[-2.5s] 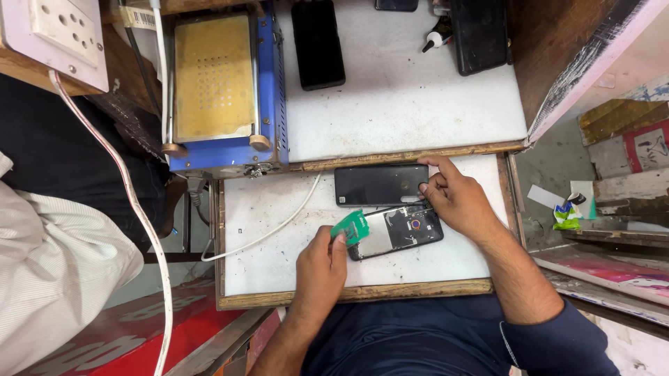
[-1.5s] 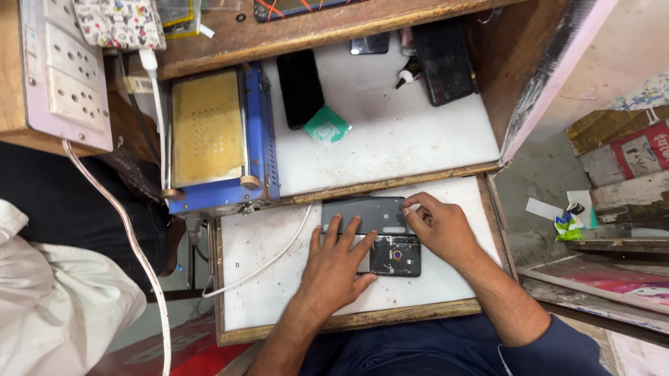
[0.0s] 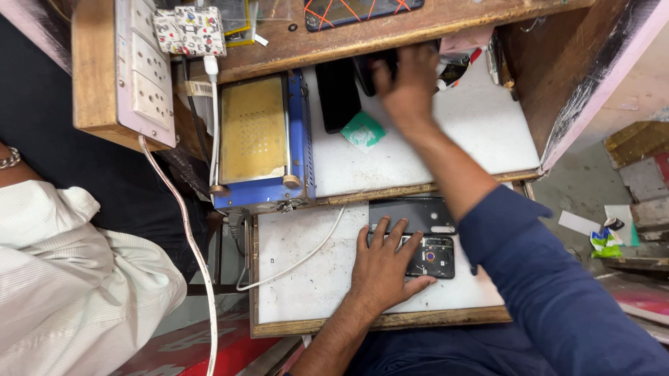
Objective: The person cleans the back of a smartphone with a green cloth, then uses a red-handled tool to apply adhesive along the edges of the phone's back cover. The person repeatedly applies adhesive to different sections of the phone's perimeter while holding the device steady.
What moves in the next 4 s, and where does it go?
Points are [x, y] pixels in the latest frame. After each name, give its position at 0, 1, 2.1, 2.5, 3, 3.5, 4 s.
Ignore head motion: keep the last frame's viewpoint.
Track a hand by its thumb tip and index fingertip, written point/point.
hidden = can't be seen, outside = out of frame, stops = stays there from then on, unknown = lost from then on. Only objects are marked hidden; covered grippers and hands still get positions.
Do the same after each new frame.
red-handled screwdriver: hidden [476, 140] [355, 262] [338, 247] [348, 245] [355, 240] hidden
opened smartphone with exposed battery: [423, 256] [406, 266] [399, 261] [399, 263] [404, 260] stops
dark gray phone back cover: [412, 215] [412, 215] [392, 222] stops
left hand: [433, 284]/[415, 234] [410, 293]/[398, 253] [347, 248]/[342, 236] [333, 246]/[321, 230] [355, 242]/[341, 232] [365, 239]/[353, 231] [376, 251]/[374, 245]
right hand: [375, 56]/[396, 25] [488, 156]/[492, 154] [416, 230]/[416, 216] [410, 234]/[411, 216] [422, 221]/[422, 214] stops

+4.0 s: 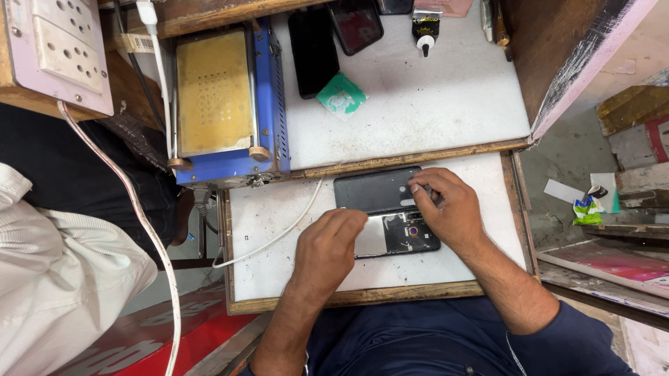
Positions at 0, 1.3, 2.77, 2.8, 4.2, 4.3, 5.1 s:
red-handled screwdriver: hidden [336, 216] [318, 223] [315, 223] [363, 234] [365, 235] [356, 247]
opened smartphone with exposed battery: [393, 234] [380, 237] stops
left hand: [360, 224]/[358, 218] [348, 220]/[336, 209] [327, 219]/[311, 204] [324, 218]/[307, 204] [364, 226]/[364, 218] [366, 226]/[364, 219] [360, 244]/[358, 239]
right hand: [414, 190]/[413, 182] [371, 252]/[368, 245] [366, 254]/[362, 236] [366, 254]/[362, 236] [377, 226]/[375, 218] [376, 226]/[376, 218] [379, 218]/[382, 215]

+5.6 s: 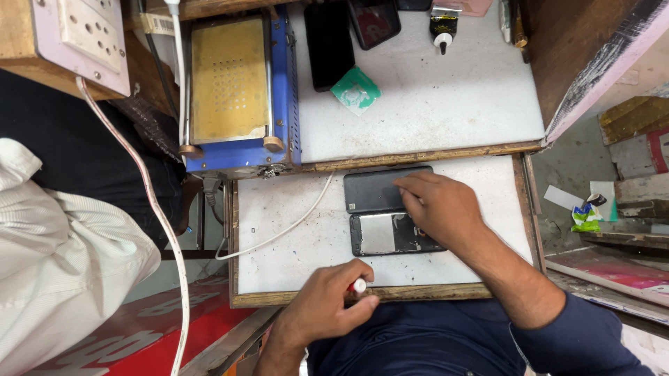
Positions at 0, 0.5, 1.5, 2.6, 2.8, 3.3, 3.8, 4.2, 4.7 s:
red-handled screwdriver: [358, 288] [344, 232] [358, 234] hidden hidden hidden [361, 238] [348, 232] [336, 237]
left hand: [368, 296]/[362, 287] [352, 231]/[337, 215] [363, 240]/[350, 235] [370, 233]/[357, 226] [367, 233]/[361, 225] [367, 234]/[361, 224] [368, 235]/[364, 221] [362, 226]/[347, 213] [351, 231]/[336, 220]
right hand: [404, 192]/[398, 183] [447, 189]/[443, 180] [434, 213]/[427, 206] [372, 243]/[377, 237] [374, 245]/[374, 237] [374, 248]/[374, 242] [381, 261]/[378, 253] [371, 245]/[368, 229] [366, 242]/[366, 234]

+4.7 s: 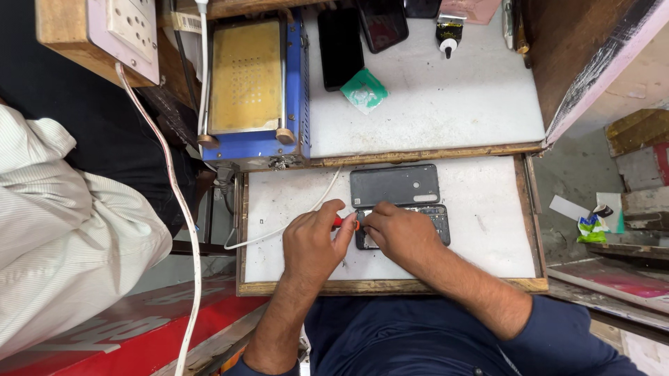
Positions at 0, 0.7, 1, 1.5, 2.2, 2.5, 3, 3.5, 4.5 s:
red-handled screwdriver: [341, 222] [336, 232] [338, 226] [346, 222] [346, 219] [345, 218] [345, 216] [344, 227] [359, 230]
left hand: [355, 218]/[341, 206] [350, 230]/[336, 218] [348, 224]/[334, 207] [355, 222]/[343, 201] [375, 228]/[382, 209] [371, 222]/[369, 201] [359, 215]/[343, 197] [355, 228]/[338, 208] [360, 232]/[359, 212]
right hand: [368, 231]/[369, 224] [367, 226]/[367, 217] [367, 224]/[365, 215] [382, 222]/[378, 217] [378, 229]/[377, 216] [378, 230]/[378, 220] [372, 233]/[370, 219] [382, 204]/[379, 193] [373, 242]/[372, 232]

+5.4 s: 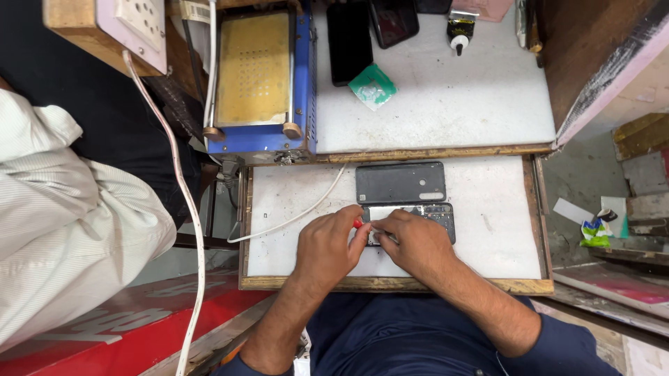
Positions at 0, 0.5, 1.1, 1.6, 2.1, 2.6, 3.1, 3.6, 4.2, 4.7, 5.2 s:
red-handled screwdriver: [359, 223] [349, 234] hidden hidden hidden [368, 239] [367, 238] [370, 242] [343, 224] [392, 203] [411, 199]
left hand: [367, 226]/[357, 209] [359, 236]/[345, 220] [367, 246]/[369, 233] [369, 247]/[374, 233] [375, 245]/[369, 230] [374, 245]/[371, 226] [373, 244]/[369, 230] [374, 245]/[369, 228] [355, 224]/[336, 212] [401, 205]/[391, 186] [419, 203]/[415, 182]
right hand: [379, 237]/[377, 227] [390, 208]/[390, 203] [398, 234]/[392, 227] [389, 273]/[384, 262] [395, 270]/[394, 260] [388, 260]/[387, 243] [386, 252]/[382, 235] [387, 251]/[381, 234] [391, 210]/[394, 206] [457, 178]/[445, 163] [465, 195]/[453, 187]

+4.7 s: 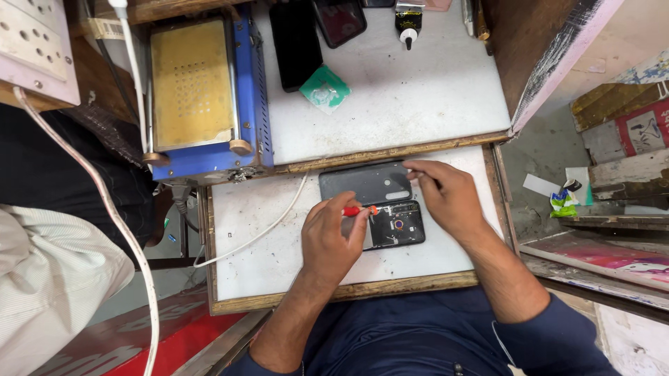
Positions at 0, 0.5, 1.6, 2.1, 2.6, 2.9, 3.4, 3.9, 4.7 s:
red-handled screwdriver: [355, 211] [375, 204] hidden hidden hidden [377, 194] [378, 200] [379, 201] [376, 191]
left hand: [365, 211]/[351, 194] [384, 207]/[377, 186] [400, 205]/[413, 192] [397, 201]/[406, 187] [399, 199]/[401, 185] [386, 194]/[381, 177] [388, 199]/[379, 182] [389, 201]/[381, 183] [388, 191]/[378, 171]
right hand: [420, 176]/[407, 161] [430, 191]/[418, 184] [426, 200]/[412, 193] [405, 208]/[402, 199] [403, 209]/[402, 198] [402, 211]/[399, 199] [405, 205]/[399, 196] stops

